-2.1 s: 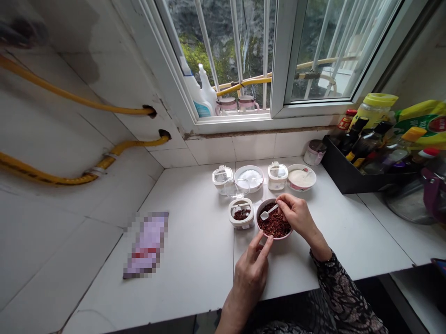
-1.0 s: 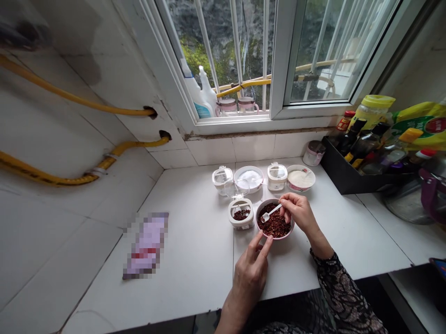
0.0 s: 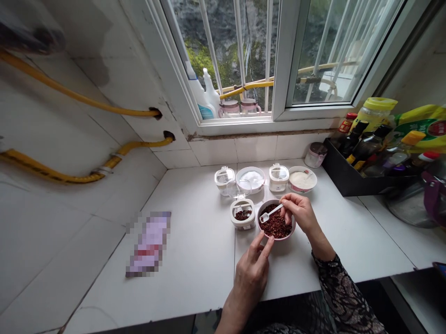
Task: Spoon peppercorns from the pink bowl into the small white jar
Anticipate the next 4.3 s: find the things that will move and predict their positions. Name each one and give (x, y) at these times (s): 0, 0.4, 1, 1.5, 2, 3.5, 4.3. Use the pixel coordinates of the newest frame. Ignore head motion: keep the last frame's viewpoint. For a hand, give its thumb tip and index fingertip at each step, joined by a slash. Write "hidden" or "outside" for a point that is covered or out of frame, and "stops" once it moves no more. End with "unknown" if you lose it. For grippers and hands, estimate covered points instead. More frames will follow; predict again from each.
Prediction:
small white plastic spoon: (270, 213) (248, 209) (282, 213) (279, 214) stops
right hand: (279, 199)/(280, 204) (263, 209)/(259, 210) (286, 200)/(284, 206) (286, 197)/(285, 204) (284, 197)/(284, 203) stops

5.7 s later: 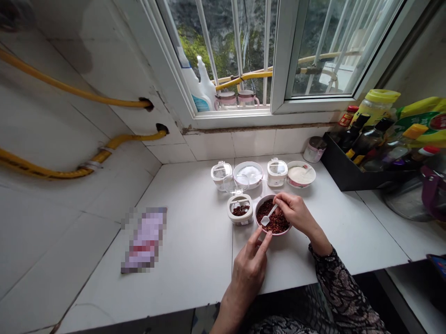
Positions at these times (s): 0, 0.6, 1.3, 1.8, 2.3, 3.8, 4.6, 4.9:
small white plastic spoon: (270, 214) (271, 212) (249, 206) (272, 208) (272, 208) (271, 209) (270, 206) (255, 200)
right hand: (275, 199)/(274, 207) (276, 196)/(276, 201) (263, 201)/(259, 202) (278, 196)/(276, 203) (279, 194)/(278, 200) (277, 196)/(275, 203) (279, 190)/(279, 196) (269, 193)/(264, 195)

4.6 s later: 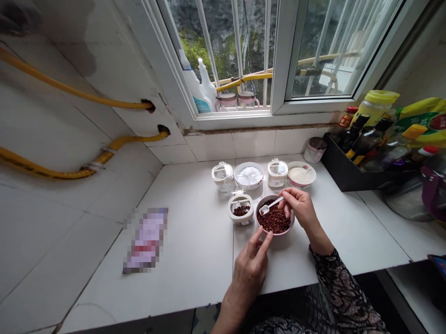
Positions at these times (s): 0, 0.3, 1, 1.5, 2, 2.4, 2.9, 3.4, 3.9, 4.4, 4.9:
small white plastic spoon: (270, 206) (256, 200) (266, 213) (271, 208) (272, 209) (271, 210) (271, 208) (250, 205) (268, 214) (271, 209) (253, 201)
right hand: (279, 190)/(279, 196) (269, 193)/(265, 195) (271, 200)/(270, 207) (279, 194)/(276, 200) (277, 196)/(275, 203) (277, 195)/(276, 203) (277, 191)/(278, 198) (263, 203)/(257, 204) (273, 200)/(273, 208) (277, 194)/(277, 201) (266, 197)/(261, 199)

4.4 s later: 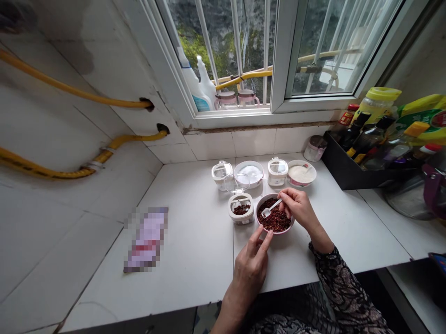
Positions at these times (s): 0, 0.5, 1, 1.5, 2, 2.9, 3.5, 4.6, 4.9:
small white plastic spoon: (271, 208) (253, 199) (272, 204) (269, 207) (269, 208) (269, 203) (261, 199) (270, 208) (267, 212)
right hand: (277, 193)/(277, 199) (266, 196)/(261, 198) (277, 193)/(275, 200) (276, 194)/(274, 202) (275, 196)/(273, 203) (277, 187)/(277, 195) (273, 193)/(268, 197) (274, 195)/(273, 203) (272, 198)/(272, 206)

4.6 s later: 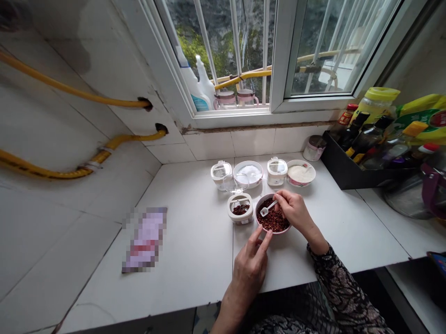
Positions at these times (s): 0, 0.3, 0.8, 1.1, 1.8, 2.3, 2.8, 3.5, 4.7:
small white plastic spoon: (269, 208) (267, 212) (270, 208) (269, 213) (268, 215) (270, 211) (272, 214) (268, 215) (248, 205)
right hand: (274, 195)/(273, 203) (272, 198)/(271, 206) (275, 193)/(275, 199) (273, 198)/(274, 206) (271, 201)/(273, 208) (274, 195)/(277, 201) (274, 200)/(276, 208) (272, 200)/(273, 209) (261, 207)/(250, 208)

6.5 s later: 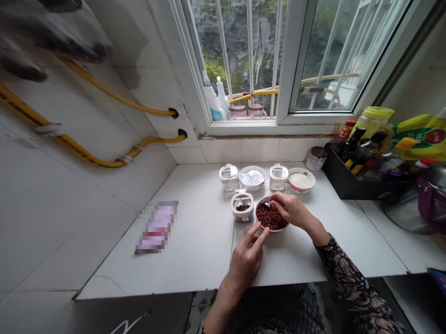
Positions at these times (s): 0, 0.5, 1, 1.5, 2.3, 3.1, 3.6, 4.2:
right hand: (273, 200)/(269, 202) (277, 196)/(277, 201) (279, 194)/(277, 196) (275, 197)/(275, 198) (279, 192)/(280, 195) (280, 194)/(277, 197) (277, 193)/(278, 196) (274, 196)/(275, 199)

